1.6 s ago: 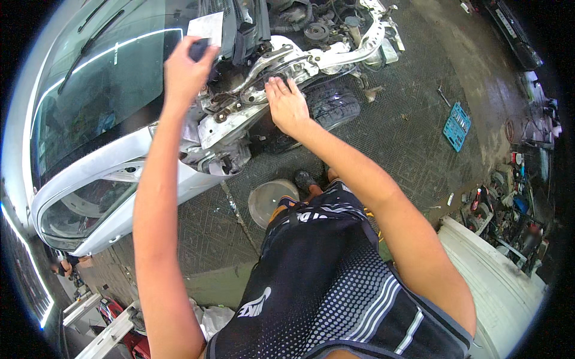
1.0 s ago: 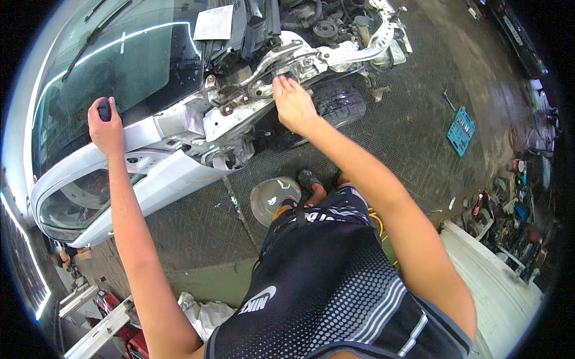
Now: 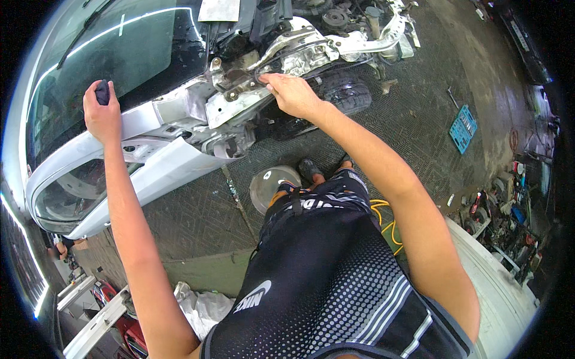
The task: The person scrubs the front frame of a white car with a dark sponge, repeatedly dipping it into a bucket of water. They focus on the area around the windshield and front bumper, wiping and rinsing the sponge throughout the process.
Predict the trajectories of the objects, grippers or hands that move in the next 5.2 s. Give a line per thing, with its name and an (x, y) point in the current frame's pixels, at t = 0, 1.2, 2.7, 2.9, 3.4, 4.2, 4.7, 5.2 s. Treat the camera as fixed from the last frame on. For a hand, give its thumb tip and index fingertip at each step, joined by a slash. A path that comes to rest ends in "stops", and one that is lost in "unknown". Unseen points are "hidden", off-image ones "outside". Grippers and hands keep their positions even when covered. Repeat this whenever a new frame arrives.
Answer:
dark navy cloth: (102, 92) (123, 80) (275, 22) (265, 34) (277, 31) (264, 43) (208, 146) (247, 253)
black and yellow sponge pad: (267, 78) hidden (293, 59) (294, 53) (295, 65) (266, 77) (383, 134) (408, 187)
left hand: (110, 82)/(99, 83) (138, 68)/(131, 61) (293, 24)/(275, 23) (285, 32)/(266, 30) (293, 39)/(277, 31) (279, 48)/(263, 44) (215, 138)/(203, 133) (252, 247)/(234, 242)
right hand: (271, 89)/(265, 80) (276, 110)/(270, 88) (281, 80)/(280, 57) (278, 74)/(283, 53) (282, 83)/(283, 68) (260, 99)/(258, 79) (392, 130)/(385, 125) (410, 179)/(414, 181)

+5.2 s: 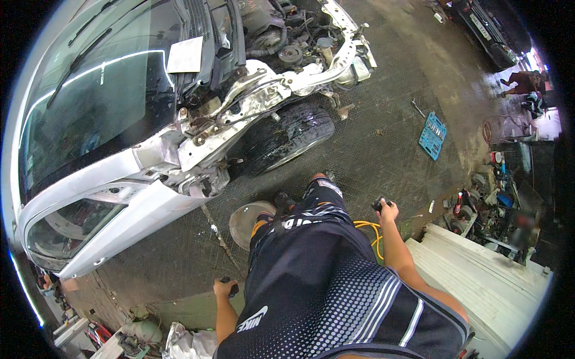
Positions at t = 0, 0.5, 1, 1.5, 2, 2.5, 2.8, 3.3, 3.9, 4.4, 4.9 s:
dark navy cloth: (231, 287) (247, 264) (284, 269) (253, 250) (258, 230) (265, 232) (269, 233) (257, 258) hidden hidden (210, 228)
black and yellow sponge pad: (380, 205) (360, 133) (378, 145) (378, 146) (401, 195) (392, 201) (400, 203) (398, 209) (381, 256) (387, 152) (376, 133)
left hand: (235, 282)/(218, 278) (251, 256)/(239, 259) (279, 264)/(271, 269) (248, 254)/(241, 250) (259, 233)/(250, 233) (274, 222)/(266, 220) (260, 227)/(254, 223) (262, 242)/(265, 238) (291, 229)/(293, 222) (279, 209)/(277, 203) (207, 216)/(206, 215)
right hand: (380, 197)/(385, 198) (362, 130)/(362, 128) (378, 138)/(380, 136) (379, 143)/(380, 142) (402, 192)/(404, 190) (391, 199)/(394, 197) (398, 200)/(401, 199) (397, 205)/(398, 204) (384, 249)/(383, 250) (391, 153)/(391, 148) (383, 128)/(382, 123)

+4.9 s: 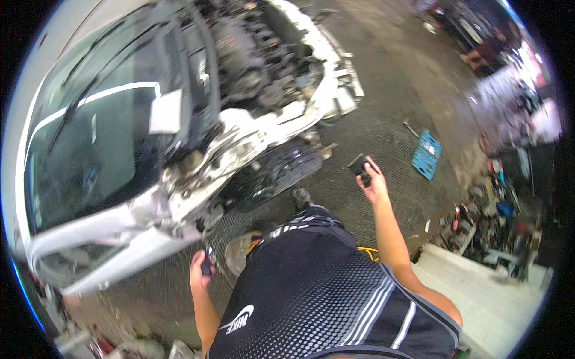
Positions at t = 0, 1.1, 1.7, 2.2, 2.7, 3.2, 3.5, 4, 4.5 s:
dark navy cloth: (207, 264) (193, 133) (98, 192) (101, 196) (99, 198) (95, 201) stops
black and yellow sponge pad: (360, 169) hidden (207, 149) hidden hidden hidden hidden hidden (253, 114)
left hand: (203, 254)/(202, 252) (206, 120)/(202, 119) (103, 186)/(90, 179) (103, 189)/(92, 182) (103, 190)/(89, 186) (100, 191)/(86, 190) stops
right hand: (367, 163)/(367, 157) (248, 127)/(244, 122) (210, 158)/(208, 153) (214, 157)/(207, 152) (217, 156)/(210, 149) (218, 157)/(210, 149) (217, 159)/(207, 151) (232, 146)/(223, 140) (248, 115)/(244, 105)

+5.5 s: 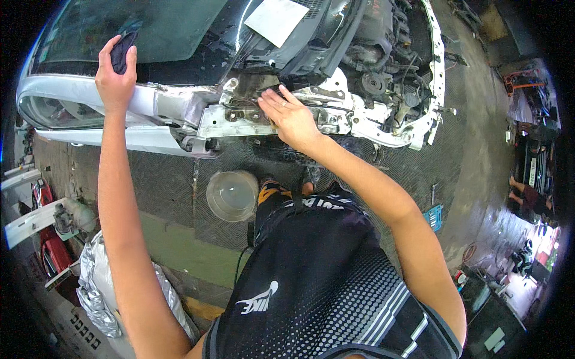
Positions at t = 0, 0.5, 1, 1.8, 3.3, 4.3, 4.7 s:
dark navy cloth: (121, 53) (119, 55) (118, 56) (124, 52) (132, 47) (128, 47) (133, 50)
black and yellow sponge pad: (273, 92) (267, 94) (267, 88) (236, 109) (212, 103) (257, 124) (241, 68)
left hand: (132, 45)/(119, 37) (130, 46)/(117, 38) (129, 48)/(116, 40) (134, 45)/(120, 37) (142, 43)/(130, 29) (140, 45)/(127, 33) (144, 47)/(133, 33)
right hand: (273, 117)/(261, 100) (274, 103)/(265, 88) (258, 95)/(252, 77) (244, 140)/(227, 123) (203, 108)/(216, 96) (248, 129)/(253, 113) (243, 84)/(245, 83)

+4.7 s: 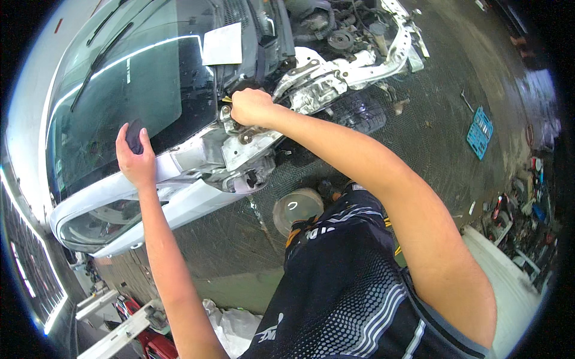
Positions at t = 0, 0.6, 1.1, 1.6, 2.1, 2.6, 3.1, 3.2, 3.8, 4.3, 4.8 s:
dark navy cloth: (135, 136) (205, 91) (205, 95) (202, 107) (198, 100) (197, 97) (193, 94) (189, 98) (144, 140) (128, 149) (128, 152)
black and yellow sponge pad: (228, 100) hidden hidden hidden hidden hidden hidden hidden (248, 99) (300, 78) (242, 118)
left hand: (142, 129)/(127, 124) (215, 79)/(208, 88) (216, 82)/(209, 94) (215, 93)/(211, 104) (212, 90)/(207, 98) (211, 86)/(205, 94) (202, 86)/(195, 96) (198, 88)/(192, 99) (147, 116)/(143, 128) (131, 135)/(122, 141) (131, 137)/(121, 143)
right hand: (239, 110)/(241, 109) (234, 127)/(234, 130) (221, 135)/(225, 138) (220, 142)/(224, 147) (218, 138)/(225, 144) (224, 132)/(231, 132) (227, 122)/(228, 129) (224, 122)/(225, 130) (258, 97)/(263, 103) (312, 69)/(304, 72) (256, 118)/(255, 118)

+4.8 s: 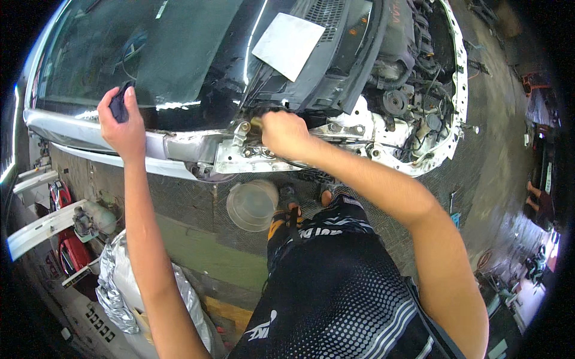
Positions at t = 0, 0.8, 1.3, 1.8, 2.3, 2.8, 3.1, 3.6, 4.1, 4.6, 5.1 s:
dark navy cloth: (120, 104) (126, 101) (123, 102) (122, 98) (122, 99) (123, 98) (122, 97) (124, 98) (122, 100) (127, 93) (136, 78)
black and yellow sponge pad: (257, 122) (268, 119) (275, 117) (255, 105) (252, 109) (264, 105) (274, 108) (325, 122) (328, 160) (244, 164) (217, 128)
left hand: (130, 88)/(117, 89) (133, 85)/(120, 86) (131, 85)/(118, 86) (132, 83)/(118, 83) (132, 83)/(119, 85) (133, 81)/(119, 84) (132, 81)/(119, 84) (133, 81)/(120, 83) (132, 83)/(120, 85) (136, 80)/(123, 80) (147, 70)/(133, 65)
right hand: (271, 133)/(270, 128) (270, 115)/(274, 115) (271, 122)/(275, 122) (253, 115)/(258, 116) (247, 115)/(241, 120) (258, 109)/(254, 118) (279, 120)/(283, 117) (333, 123)/(330, 111) (328, 164)/(326, 150) (242, 173)/(246, 156) (203, 144)/(219, 126)

